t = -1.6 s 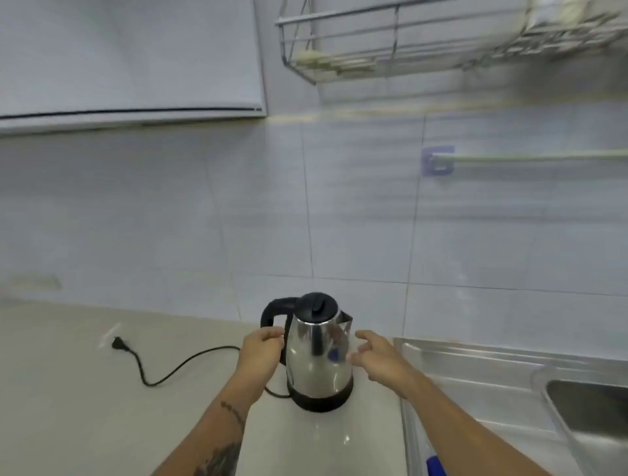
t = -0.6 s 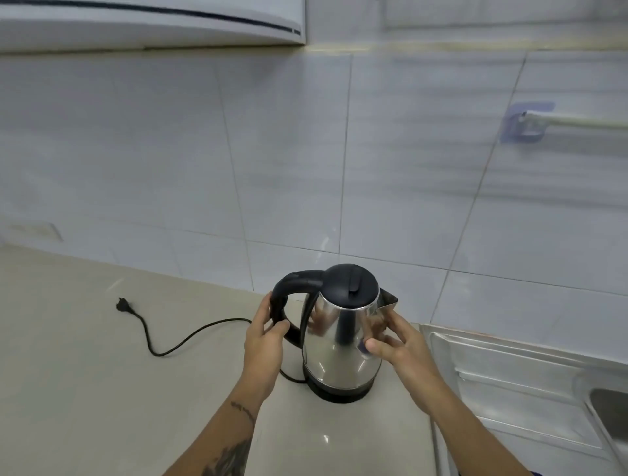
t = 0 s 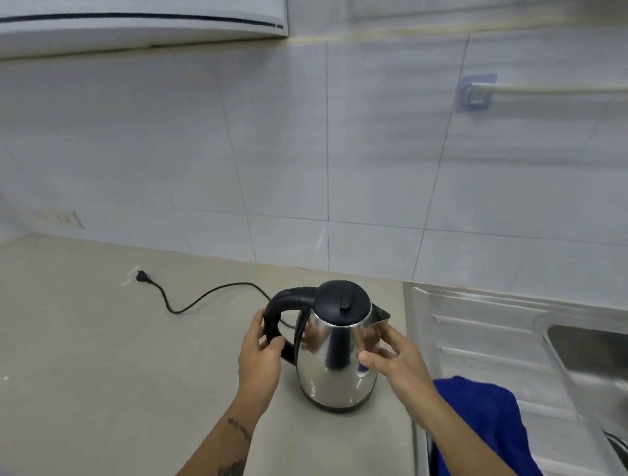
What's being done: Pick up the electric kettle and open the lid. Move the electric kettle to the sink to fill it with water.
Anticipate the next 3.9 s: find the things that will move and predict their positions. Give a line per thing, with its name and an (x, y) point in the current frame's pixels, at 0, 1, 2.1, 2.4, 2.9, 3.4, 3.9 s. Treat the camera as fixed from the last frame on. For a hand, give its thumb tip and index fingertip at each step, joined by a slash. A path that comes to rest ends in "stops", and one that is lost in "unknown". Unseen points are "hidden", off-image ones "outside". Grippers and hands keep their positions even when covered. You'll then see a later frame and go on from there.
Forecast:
stainless steel electric kettle: (337, 345) (324, 383) (318, 377) (317, 377) (320, 375) (574, 453) outside
left hand: (279, 340)/(268, 307) (335, 349)/(323, 315) (261, 295)/(267, 306) (246, 308)/(269, 329) (267, 335)/(266, 316) (472, 355)/(472, 340) outside
right hand: (358, 360)/(359, 329) (336, 394)/(367, 354) (331, 389)/(357, 346) (324, 397)/(352, 350) (333, 400)/(349, 379) outside/(625, 405) outside

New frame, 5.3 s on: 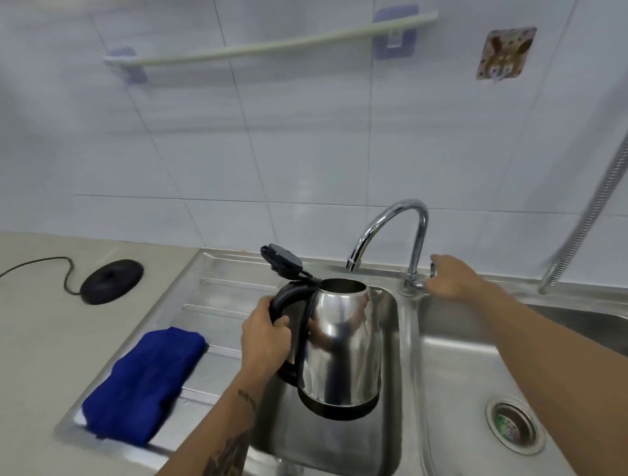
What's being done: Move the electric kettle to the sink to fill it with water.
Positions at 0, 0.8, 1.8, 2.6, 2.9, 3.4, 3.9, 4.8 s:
stainless steel electric kettle: (339, 347) (310, 346) (325, 353) (336, 351) (338, 347) (330, 342) (331, 340) (339, 334)
chrome faucet lever: (432, 272) (417, 287) (406, 301) (406, 301) (406, 301) (406, 301) (406, 301) (422, 293)
left hand: (281, 318)/(283, 303) (263, 316)/(266, 303) (274, 322)/(279, 304) (289, 323)/(290, 304) (292, 319)/(292, 299) (286, 314)/(285, 294) (284, 306)/(285, 290) (289, 305)/(291, 290)
right hand: (418, 285)/(432, 277) (414, 317)/(421, 284) (345, 369)/(355, 330) (344, 357)/(356, 335) (340, 351)/(362, 320) (333, 348)/(353, 315) (333, 350)/(355, 316) (421, 326)/(415, 298)

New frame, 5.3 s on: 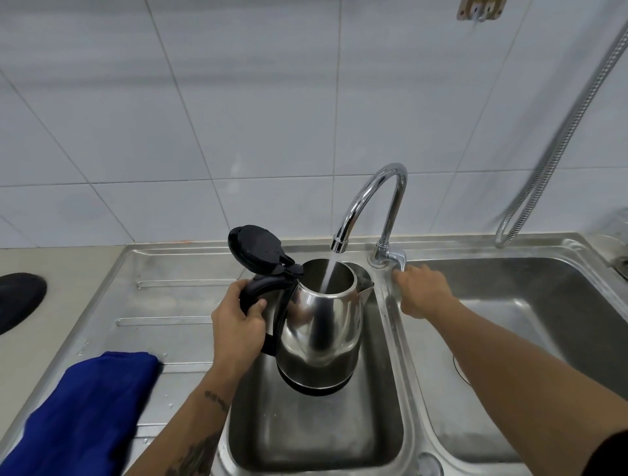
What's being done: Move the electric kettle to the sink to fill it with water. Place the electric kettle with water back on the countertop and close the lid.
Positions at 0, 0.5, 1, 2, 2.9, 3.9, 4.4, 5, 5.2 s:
stainless steel electric kettle: (320, 326) (324, 329) (320, 338) (81, 468) outside outside outside outside outside
chrome faucet lever: (400, 263) (402, 260) (408, 244) (399, 241) stops
left hand: (259, 303)/(259, 286) (262, 306)/(261, 289) (250, 322)/(247, 304) outside outside outside outside outside outside
right hand: (403, 296)/(399, 275) (408, 281)/(401, 262) (409, 230)/(412, 244) outside/(152, 418) outside outside outside outside outside

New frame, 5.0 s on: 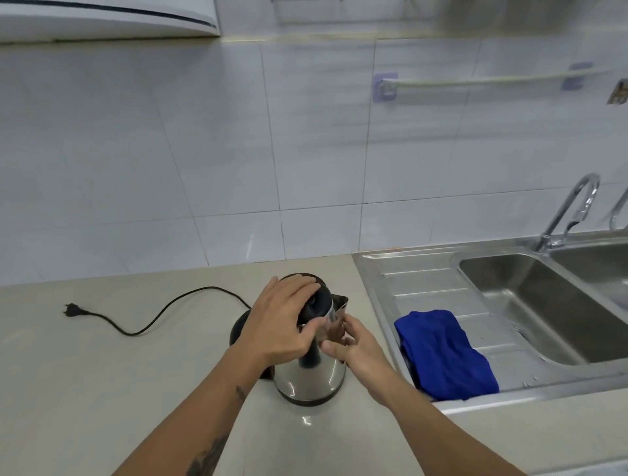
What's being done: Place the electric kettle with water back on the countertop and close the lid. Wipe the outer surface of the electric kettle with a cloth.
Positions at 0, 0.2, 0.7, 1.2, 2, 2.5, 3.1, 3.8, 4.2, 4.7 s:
stainless steel electric kettle: (309, 343) (308, 343) (307, 339) (327, 332) (323, 330) (310, 335) (305, 335) (294, 330) (299, 328) (291, 332)
blue cloth: (444, 354) (444, 354) (444, 354) (441, 355) (399, 336) (333, 342) (334, 378) (310, 347) (306, 360) (325, 353)
left hand: (319, 319)/(318, 284) (317, 324)/(316, 288) (316, 315)/(307, 291) (329, 302)/(315, 272) (315, 311)/(307, 270) (303, 318)/(308, 274) (299, 302)/(306, 276) (282, 300)/(289, 271) (282, 301)/(288, 272) (265, 309)/(288, 275)
right hand: (319, 348)/(327, 314) (317, 347)/(328, 314) (321, 336)/(319, 309) (407, 348)/(411, 320) (412, 339)/(392, 317) (328, 361)/(345, 318) (337, 368)/(330, 337) (313, 332)/(329, 294) (294, 355)/(329, 323) (332, 342)/(319, 312)

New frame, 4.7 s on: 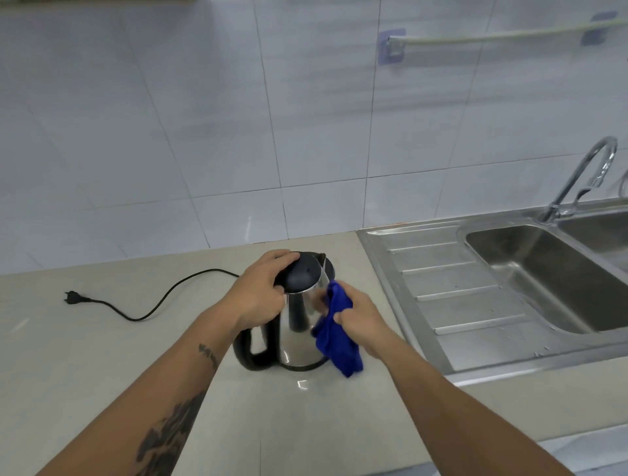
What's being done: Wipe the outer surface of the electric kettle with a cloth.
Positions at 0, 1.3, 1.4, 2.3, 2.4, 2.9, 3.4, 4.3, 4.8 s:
stainless steel electric kettle: (301, 312) (297, 326) (298, 327) (293, 338) (294, 338) (312, 337) (310, 323) (295, 323) (293, 322)
blue cloth: (337, 332) (338, 330) (337, 326) (331, 328) (333, 326) (355, 336) (367, 332) (342, 310) (338, 313)
left hand: (274, 289)/(296, 254) (299, 274)/(306, 267) (301, 274)/(307, 269) (299, 274)/(301, 274) (295, 273)/(297, 276) (310, 280)/(274, 269) (312, 283)/(288, 266) (297, 302)/(282, 262) (300, 302)/(281, 265)
right hand: (344, 321)/(328, 290) (343, 344)/(333, 284) (344, 344)/(333, 283) (346, 335)/(326, 280) (345, 332)/(322, 278) (349, 346)/(329, 298) (347, 351)/(331, 285) (332, 327)/(305, 284) (332, 329)/(303, 286)

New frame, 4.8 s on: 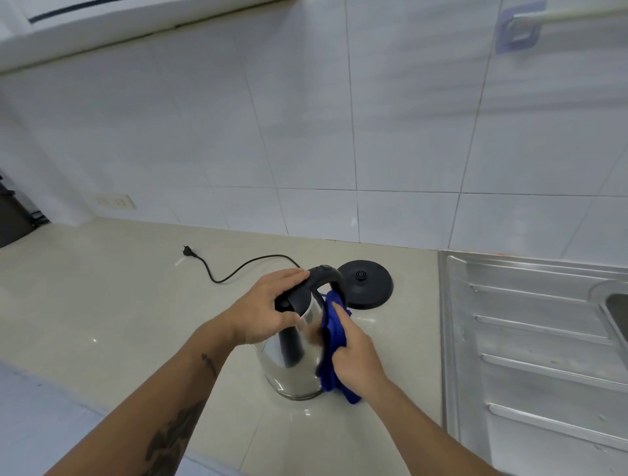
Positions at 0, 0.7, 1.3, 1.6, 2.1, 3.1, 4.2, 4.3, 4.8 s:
stainless steel electric kettle: (295, 336) (303, 340) (318, 348) (310, 350) (302, 344) (307, 314) stops
blue cloth: (333, 345) (334, 347) (347, 350) (355, 358) (345, 360) (330, 359) (338, 315) (344, 332) (333, 357)
left hand: (302, 320)/(308, 276) (307, 306)/(311, 272) (323, 294)/(317, 283) (282, 306)/(308, 302) (289, 344)/(312, 282) (299, 305)/(296, 261) (297, 321)/(303, 270) (297, 321)/(303, 271) (294, 325)/(304, 274)
right hand: (346, 355)/(333, 300) (350, 356)/(338, 298) (364, 358)/(352, 298) (369, 367)/(357, 308) (360, 354)/(347, 298) (327, 370)/(350, 318) (334, 325)/(350, 265) (344, 334)/(352, 278) (322, 370)/(370, 329)

